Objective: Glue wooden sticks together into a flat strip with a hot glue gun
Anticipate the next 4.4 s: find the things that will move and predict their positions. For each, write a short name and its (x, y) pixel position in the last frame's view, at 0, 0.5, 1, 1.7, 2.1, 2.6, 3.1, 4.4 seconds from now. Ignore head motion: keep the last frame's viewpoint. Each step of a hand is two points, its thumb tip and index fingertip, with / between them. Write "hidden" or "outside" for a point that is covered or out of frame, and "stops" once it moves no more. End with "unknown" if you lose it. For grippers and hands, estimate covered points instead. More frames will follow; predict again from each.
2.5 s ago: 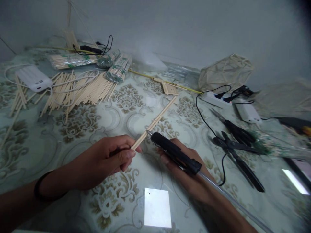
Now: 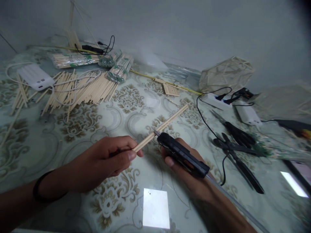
black hot glue gun: (183, 155) (179, 159) (186, 153) (188, 151) (181, 153) (175, 157) (178, 155) (174, 157)
left hand: (137, 151)/(140, 160) (137, 152)/(140, 161) (138, 150)/(137, 159) (133, 143)/(132, 155) (132, 144)/(131, 155) (132, 146)/(129, 157) (134, 147)/(135, 156) (133, 147)/(131, 157)
right hand: (161, 157)/(166, 158) (158, 160)/(163, 162) (164, 153)/(167, 156) (168, 152)/(170, 157) (162, 154)/(166, 158) (157, 159)/(163, 163) (161, 156)/(165, 158) (157, 158)/(161, 161)

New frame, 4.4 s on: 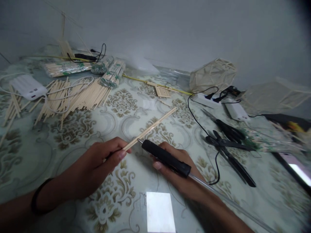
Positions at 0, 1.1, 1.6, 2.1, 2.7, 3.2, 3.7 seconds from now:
black hot glue gun: (166, 158) (180, 149) (188, 144) (194, 144) (160, 165) (167, 158) (174, 153)
right hand: (149, 160)/(155, 163) (161, 150)/(165, 154) (168, 145)/(167, 148) (172, 145)/(168, 146) (147, 167)/(149, 164) (155, 159)/(158, 159) (158, 153)/(161, 151)

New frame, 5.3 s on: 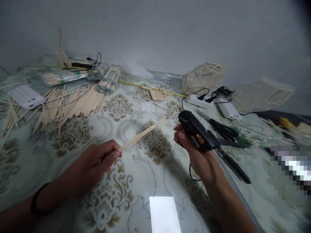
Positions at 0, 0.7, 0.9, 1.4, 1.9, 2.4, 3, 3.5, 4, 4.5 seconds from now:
black hot glue gun: hidden (209, 129) (208, 129) (192, 131) (188, 130) (189, 128) (192, 125) (171, 129) (168, 132) (172, 132)
glued strip of wooden sticks: (141, 135) (148, 144) (149, 144) (136, 145) (140, 142) (140, 140) (144, 143) (132, 151) stops
left hand: (121, 152)/(114, 166) (121, 155)/(109, 168) (119, 152)/(113, 165) (100, 126)/(112, 137) (112, 140)/(106, 148) (112, 140)/(105, 147) (120, 154)/(113, 159) (113, 154)/(109, 156) (110, 155)/(109, 158) (109, 154)/(107, 160)

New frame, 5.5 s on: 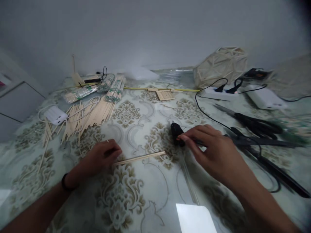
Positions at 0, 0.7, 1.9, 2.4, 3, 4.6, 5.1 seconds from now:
black hot glue gun: (178, 134) (175, 135) (169, 133) (175, 128) (188, 129) (187, 149) (179, 151)
single wooden stick: hidden hidden (106, 114) (134, 159) (142, 156) (144, 158) (143, 159)
left hand: (120, 152)/(118, 158) (115, 120)/(114, 114) (107, 125)/(105, 120) (115, 182)/(115, 171) (122, 166)/(120, 159) (120, 161)/(123, 163) (120, 161)/(123, 164)
right hand: (182, 138)/(179, 142) (185, 141)/(178, 132) (181, 139)/(173, 131) (182, 137)/(179, 130) (181, 137)/(185, 136) (166, 154)/(172, 151) (167, 158)/(171, 151)

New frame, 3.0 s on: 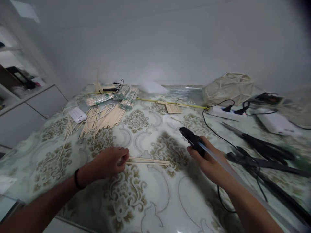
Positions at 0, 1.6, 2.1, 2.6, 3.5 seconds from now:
black hot glue gun: (193, 140) (191, 159) (182, 160) (185, 162) (182, 161)
left hand: (128, 165)/(127, 159) (127, 160)/(129, 163) (127, 160)/(130, 163) (126, 161)/(129, 163) (123, 160)/(129, 162)
right hand: (186, 146)/(190, 146) (170, 159)/(176, 159) (171, 164)/(175, 159) (175, 166)/(177, 159) (176, 165)/(175, 160)

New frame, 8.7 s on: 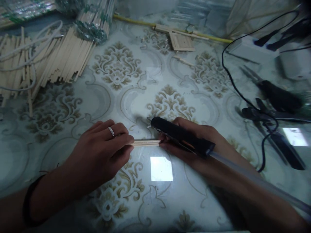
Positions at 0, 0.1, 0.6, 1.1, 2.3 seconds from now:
black hot glue gun: (183, 137) (187, 133) (185, 151) (172, 154) (174, 151)
right hand: (161, 143)/(164, 141) (163, 140)/(169, 140) (157, 157)/(177, 162) (150, 157)/(167, 164) (150, 156)/(162, 160)

